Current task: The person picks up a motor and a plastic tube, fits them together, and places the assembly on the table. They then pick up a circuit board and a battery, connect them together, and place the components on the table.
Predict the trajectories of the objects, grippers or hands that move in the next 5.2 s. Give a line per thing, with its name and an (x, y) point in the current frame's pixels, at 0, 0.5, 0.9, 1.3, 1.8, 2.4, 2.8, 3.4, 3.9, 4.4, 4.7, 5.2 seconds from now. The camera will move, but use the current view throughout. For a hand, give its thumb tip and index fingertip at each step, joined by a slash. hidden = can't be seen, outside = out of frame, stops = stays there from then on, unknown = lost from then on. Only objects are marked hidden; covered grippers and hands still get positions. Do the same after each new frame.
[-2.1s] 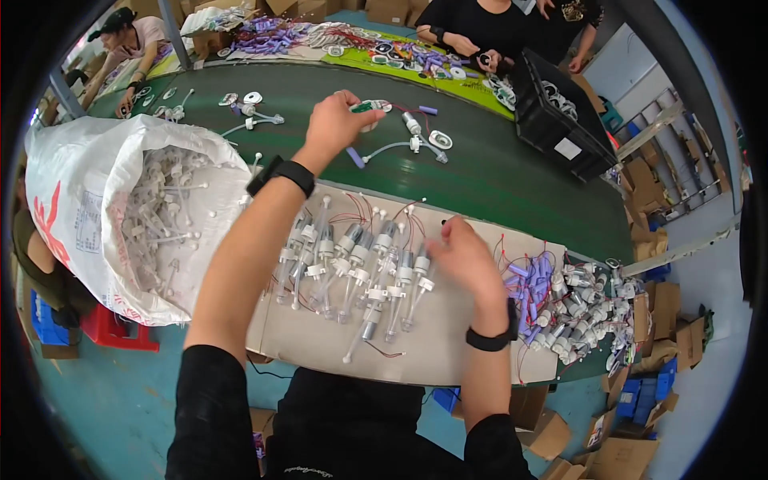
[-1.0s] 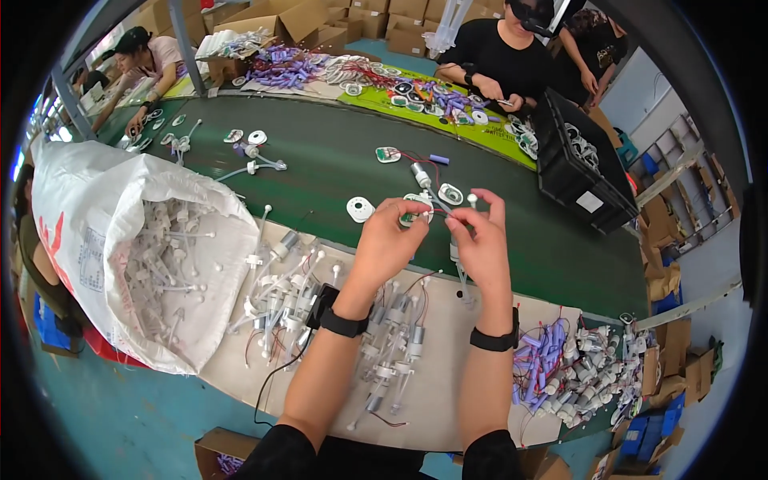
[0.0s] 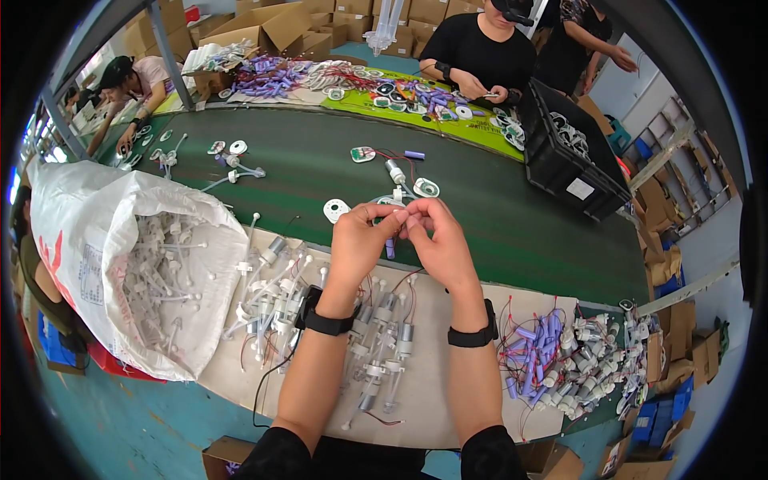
green circuit board in white housing: (394, 210) (399, 214) (395, 215) (395, 208) (397, 208) (399, 208) (397, 206) (400, 208) (413, 202) (424, 151) (397, 152) (397, 152)
purple battery with wires: (390, 248) (392, 247) (391, 248) (392, 246) (393, 248) (400, 247) (399, 245) (400, 249) (401, 246) (420, 201) (406, 192) (406, 192)
motor and plastic tube assembly: (419, 252) (429, 258) (430, 258) (427, 258) hidden hidden hidden hidden (425, 248) (436, 210) (421, 199) (421, 199)
left hand: (400, 214)/(396, 211) (400, 207)/(403, 215) (401, 215)/(401, 214) (394, 209)/(395, 193) (390, 209)/(389, 193) (394, 209)/(394, 192) (389, 208)/(389, 191) (393, 209)/(393, 191) (403, 203)/(402, 187) (424, 144)/(423, 137) (376, 156)/(374, 145) (349, 384)/(348, 345)
right hand: (409, 218)/(409, 214) (417, 214)/(418, 209) (414, 221)/(415, 217) (417, 214)/(417, 208) (412, 216)/(411, 209) (412, 218)/(409, 210) (419, 215)/(415, 208) (414, 215)/(411, 207) (438, 205)/(441, 191) (565, 214)/(563, 201) (571, 221)/(568, 207) (443, 311)/(445, 297)

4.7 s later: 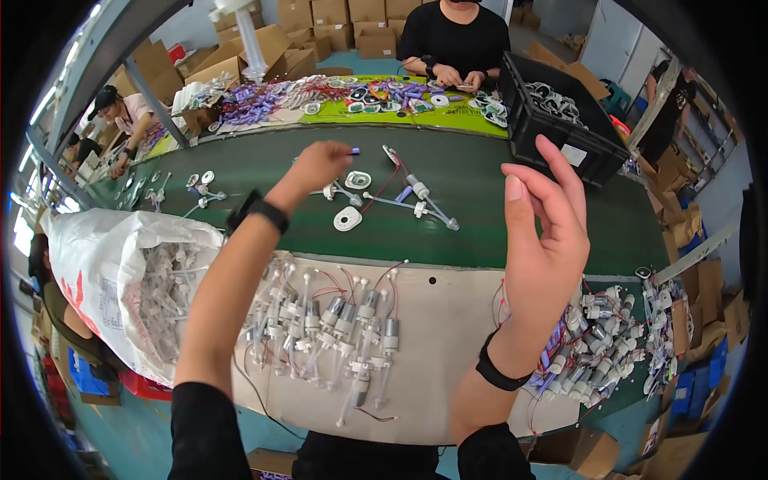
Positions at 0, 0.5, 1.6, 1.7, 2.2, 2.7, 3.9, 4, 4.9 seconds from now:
silver and white motor with red wire: hidden hidden hidden hidden (610, 304) (587, 306) (573, 216) (577, 216) (530, 208)
left hand: (349, 162)/(348, 151) (346, 381)/(339, 343) (344, 378)/(331, 342) (342, 378)/(331, 343) (346, 379)/(331, 343) (345, 377)/(333, 342) (177, 297)/(170, 283) (169, 281)/(162, 267) (243, 247)/(255, 235)
right hand: (517, 184)/(513, 170) (397, 298)/(399, 284) (573, 322)/(584, 305) (581, 319)/(592, 306) (602, 310)/(604, 303) (593, 319)/(594, 287) (578, 209)/(578, 192) (588, 214)/(582, 191) (536, 202)/(531, 172)

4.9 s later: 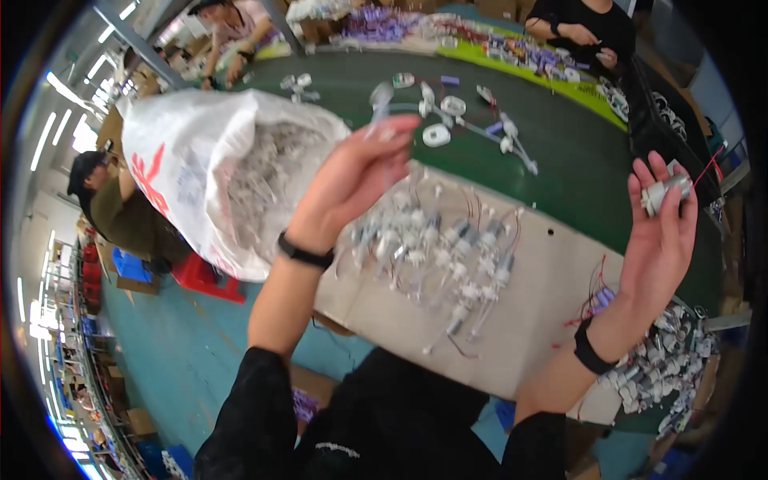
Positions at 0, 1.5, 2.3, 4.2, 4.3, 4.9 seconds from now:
silver and white motor with red wire: (666, 193) (561, 159) (560, 161) (614, 165) (611, 169) (642, 199)
clear plastic tube with white fitting: (383, 108) (506, 160) (505, 163) (592, 182) (592, 184) (627, 199)
left hand: (401, 138)/(413, 131) (517, 138)/(524, 146) (525, 145)/(530, 148) (555, 214)/(541, 201) (552, 211)/(539, 199) (467, 93)/(461, 82)
right hand: (675, 189)/(670, 165) (563, 163)/(561, 149) (559, 163)/(561, 149) (635, 134)/(623, 129) (633, 137)/(624, 130) (671, 173)/(658, 165)

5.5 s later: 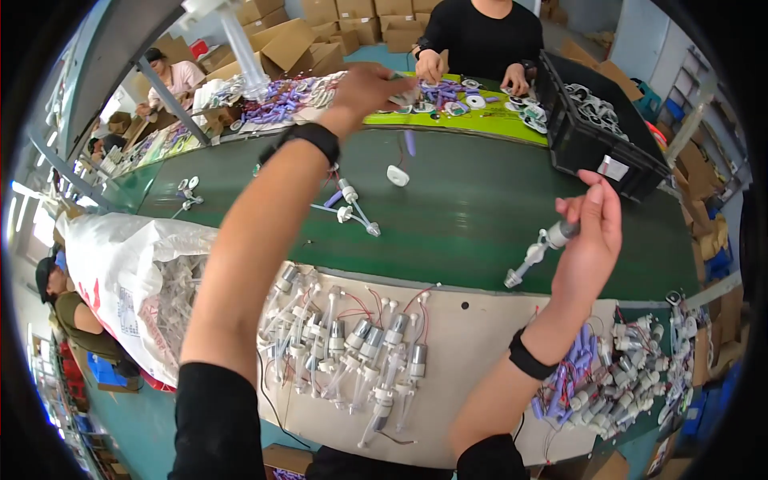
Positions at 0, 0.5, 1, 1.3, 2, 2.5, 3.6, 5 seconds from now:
silver and white motor with red wire: (562, 233) hidden hidden hidden hidden hidden (449, 214) (369, 200)
clear plastic tube with white fitting: (535, 252) (491, 272) (482, 271) (477, 275) (475, 280) (472, 280) (487, 238) (409, 216)
green circuit board in white housing: (404, 88) (437, 224) (432, 214) (431, 221) (432, 216) (432, 214) (428, 166) (333, 188)
purple battery with wires: (410, 143) (461, 262) (456, 259) (451, 261) (446, 259) (441, 258) (443, 229) (362, 214)
white oval plastic cover: (397, 175) (379, 221) stops
left hand: (417, 88)/(405, 98) (436, 215)/(440, 205) (434, 208)/(441, 209) (436, 211)/(439, 215) (429, 214)/(429, 200) (431, 215)/(429, 198) (416, 164)/(415, 149) (376, 308)/(387, 294)
right hand: (598, 185)/(582, 173) (483, 201)/(476, 188) (461, 216)/(457, 209) (450, 220)/(450, 213) (452, 221)/(453, 213) (452, 218)/(451, 212) (491, 199)/(496, 178) (644, 378)/(646, 365)

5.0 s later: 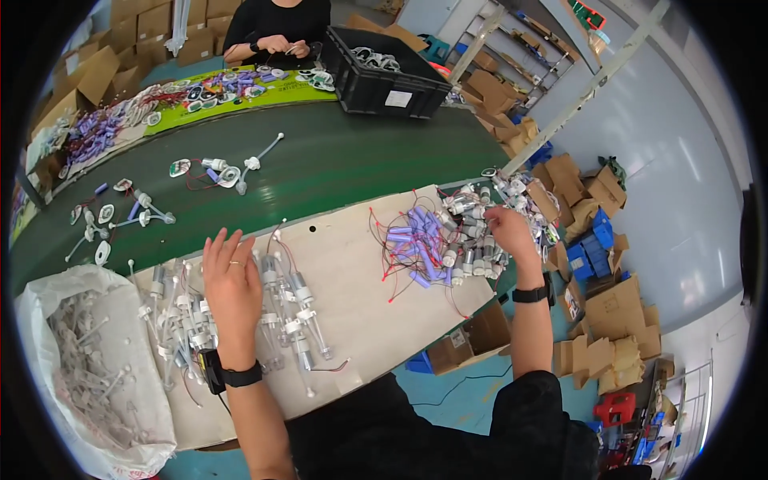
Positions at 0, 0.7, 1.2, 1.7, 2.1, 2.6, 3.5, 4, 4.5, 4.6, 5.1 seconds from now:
silver and white motor with red wire: hidden (460, 242) (459, 204) (299, 202) (294, 207) (415, 235) hidden hidden hidden hidden hidden
silver and white motor with red wire: hidden hidden hidden hidden hidden hidden (444, 219) (444, 219) (440, 216) (443, 214) (472, 196)
left hand: (244, 258)/(248, 240) (247, 259)/(251, 244) (249, 258)/(252, 244) (252, 263)/(256, 249) (246, 264)/(253, 249) (241, 267)/(246, 247) (257, 278)/(263, 259) (258, 279)/(264, 260) stops
right hand: (493, 221)/(488, 214) (457, 248)/(456, 240) (460, 209)/(443, 182) (290, 214)/(294, 191) (286, 221)/(289, 196) (412, 264)/(430, 216) (502, 311)/(509, 306) (499, 227)/(502, 227) (442, 221)/(442, 209) (448, 217)/(450, 203) (480, 196)/(470, 181)

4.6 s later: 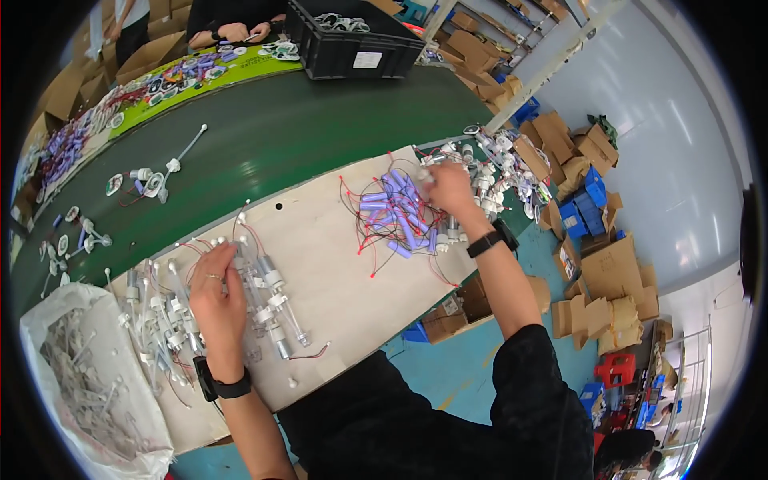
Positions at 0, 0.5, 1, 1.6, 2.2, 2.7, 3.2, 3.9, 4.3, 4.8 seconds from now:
silver and white motor with red wire: (426, 178) (453, 156) (399, 155) (250, 160) (257, 176) (258, 174) (262, 176) (263, 177) (269, 167) (250, 137)
clear plastic tube with white fitting: hidden hidden hidden hidden hidden hidden hidden (51, 358) (94, 219) (194, 152)
left hand: (227, 267)/(229, 249) (230, 270)/(232, 250) (231, 267)/(235, 248) (197, 295)/(195, 278) (75, 330)/(71, 322) (77, 337)/(78, 333) (81, 348)/(78, 339) unknown
right hand: (432, 181)/(433, 165) (463, 155)/(451, 140) (412, 144)/(404, 145) (251, 167)/(252, 148) (255, 189)/(253, 168) (255, 185)/(254, 163) (258, 188)/(258, 165) (259, 191)/(259, 170) (265, 179)/(265, 158) (239, 144)/(239, 135)

